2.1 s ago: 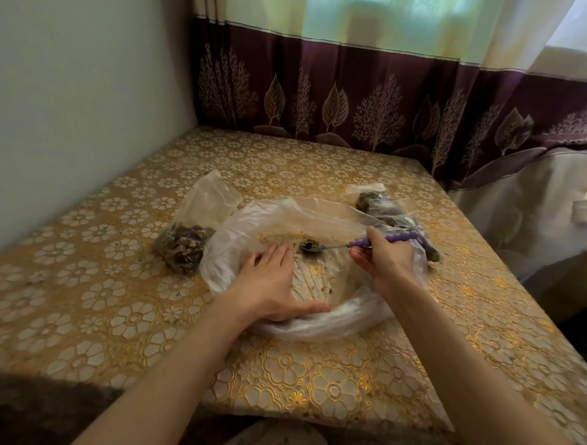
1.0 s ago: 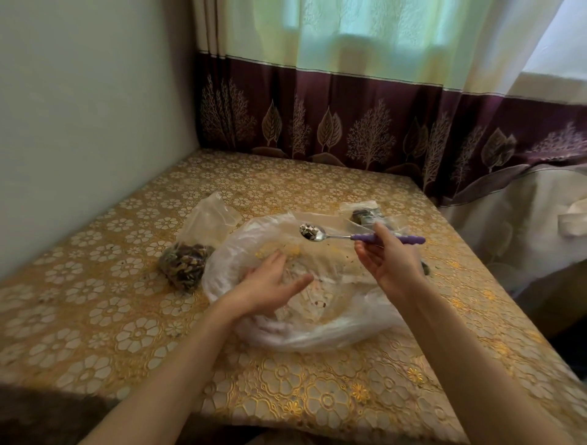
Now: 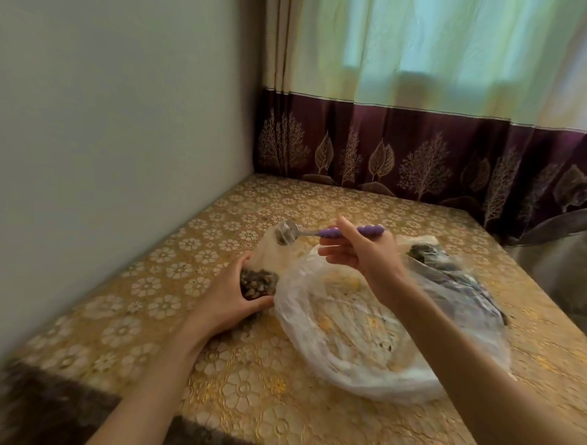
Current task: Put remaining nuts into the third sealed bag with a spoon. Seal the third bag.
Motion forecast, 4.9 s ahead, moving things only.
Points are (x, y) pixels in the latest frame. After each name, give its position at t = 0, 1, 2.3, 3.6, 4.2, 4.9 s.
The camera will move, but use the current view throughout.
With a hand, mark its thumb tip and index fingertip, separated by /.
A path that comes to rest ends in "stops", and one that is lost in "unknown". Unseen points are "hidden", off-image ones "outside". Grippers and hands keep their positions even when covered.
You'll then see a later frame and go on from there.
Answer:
metal spoon with purple handle: (328, 233) (407, 277) (420, 326) stops
half-filled zip bag of nuts: (263, 271) (251, 244) (379, 296) (385, 310) (391, 312) (392, 313)
left hand: (284, 300)/(256, 250) (272, 265)/(247, 226) (395, 302)/(369, 246) (353, 267)/(354, 263) (358, 267)/(359, 265) (365, 270)/(364, 271)
right hand: (338, 217)/(322, 233) (442, 262)/(401, 278) (387, 273)/(382, 256) (410, 271)/(398, 270) (418, 272)/(408, 277) (408, 276)/(407, 278)

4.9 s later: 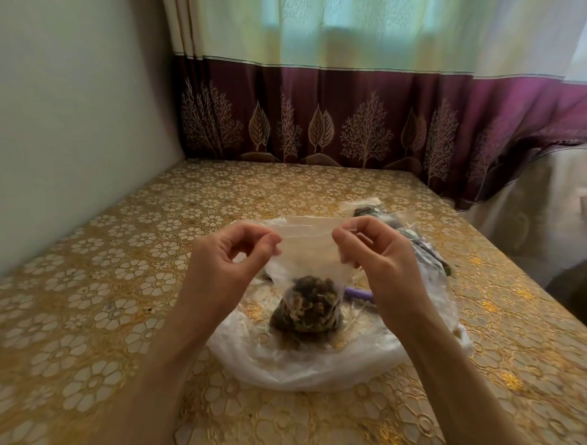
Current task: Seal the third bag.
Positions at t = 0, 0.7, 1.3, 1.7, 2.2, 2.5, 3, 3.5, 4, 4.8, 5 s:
half-filled zip bag of nuts: (307, 283) (307, 283) (308, 284) (308, 285) (310, 286) (309, 289) (310, 292) (311, 283) (307, 277) (357, 191) (378, 180)
left hand: (278, 237)/(282, 239) (285, 244)/(287, 241) (301, 245)/(301, 245) (307, 252)/(299, 252) (307, 252)/(307, 249) (312, 253)/(314, 249) (314, 258)/(319, 249) (298, 258)/(288, 259) (287, 247)/(298, 225) (352, 177)/(353, 184) (368, 166)/(376, 173)
right hand: (333, 235)/(333, 238) (344, 235)/(335, 233) (338, 244)/(337, 241) (333, 247)/(329, 245) (321, 249)/(321, 250) (315, 253)/(314, 252) (308, 255)/(308, 254) (317, 253)/(323, 252) (353, 227)/(337, 230) (395, 242)/(409, 236) (421, 230)/(426, 228)

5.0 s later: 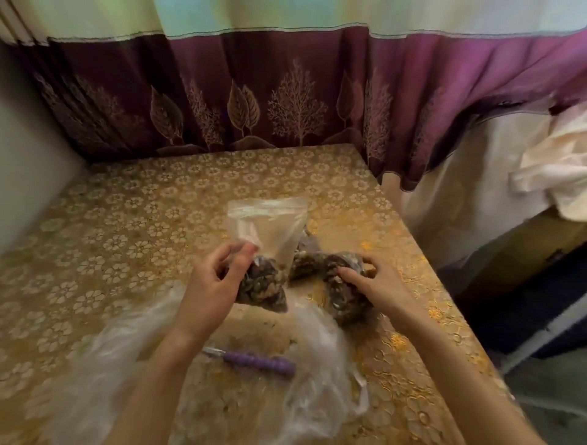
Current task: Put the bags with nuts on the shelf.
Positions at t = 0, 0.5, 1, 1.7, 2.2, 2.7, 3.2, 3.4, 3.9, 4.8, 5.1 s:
half-filled zip bag of nuts: (264, 257) (362, 295) outside hidden hidden hidden hidden hidden hidden hidden hidden
full zip bag of nuts: (347, 286) outside hidden hidden hidden hidden hidden hidden hidden hidden hidden
left hand: (248, 245)/(264, 244) (346, 264)/(373, 273) outside unknown
right hand: (336, 267)/(346, 255) outside unknown

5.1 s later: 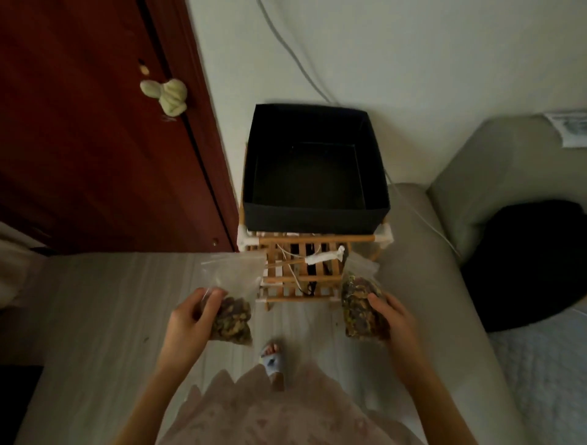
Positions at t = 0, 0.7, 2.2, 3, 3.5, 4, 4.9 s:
half-filled zip bag of nuts: (231, 301) (280, 172) (273, 185) hidden hidden hidden hidden
full zip bag of nuts: (361, 301) (316, 184) (299, 180) hidden hidden hidden hidden
left hand: (218, 293)/(227, 298) (276, 169)/(274, 171) (135, 407)/(142, 387) outside outside unknown
right hand: (366, 298)/(361, 290) (314, 179)/(327, 179) (218, 240)/(211, 248) outside outside unknown

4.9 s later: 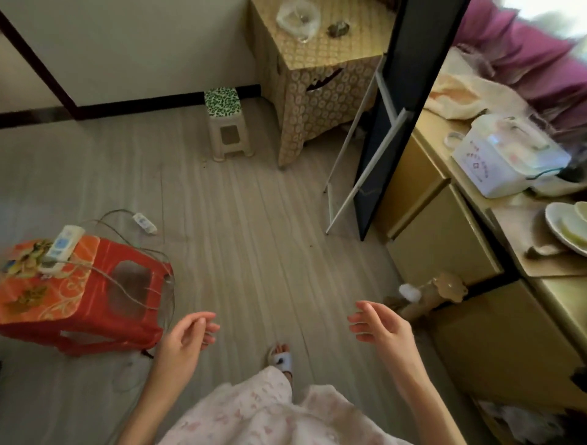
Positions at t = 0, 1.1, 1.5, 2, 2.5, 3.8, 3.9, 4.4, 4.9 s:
full zip bag of nuts: (338, 29) (338, 29) (338, 29) (338, 29) (338, 29) (340, 31) (339, 29) (319, 59) (285, 110)
left hand: (201, 320)/(214, 319) (232, 91)/(240, 90) (246, 49)/(253, 47) (268, 14)/(274, 9) (275, 5)/(280, 2) outside (283, 2)/(288, 0) (301, 11)/(302, 11) (332, 63)/(331, 66)
right hand: (363, 306)/(353, 306) (321, 72)/(315, 75) (318, 36)/(313, 37) (324, 12)/(320, 12) (339, 11)/(336, 16) (338, 24)/(343, 33) (335, 24)/(341, 33) (317, 54)/(320, 59) (286, 96)/(286, 115)

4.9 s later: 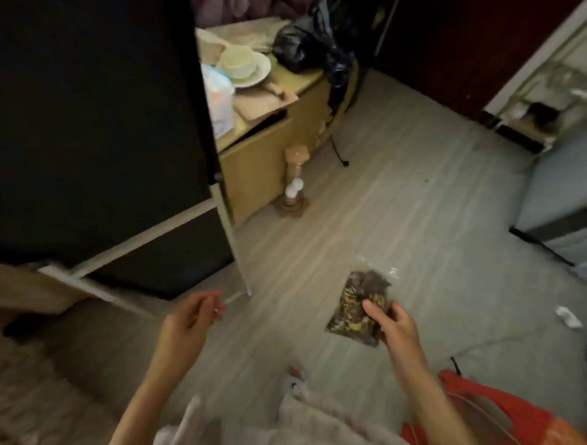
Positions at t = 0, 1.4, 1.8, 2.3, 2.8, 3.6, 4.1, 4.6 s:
full zip bag of nuts: (363, 303) outside outside outside outside outside outside outside
left hand: (210, 299)/(222, 296) (517, 106)/(526, 108) (545, 83)/(557, 83) (575, 47)/(583, 49) outside outside outside outside
right hand: (361, 306)/(361, 301) outside/(584, 164) outside outside outside outside outside outside

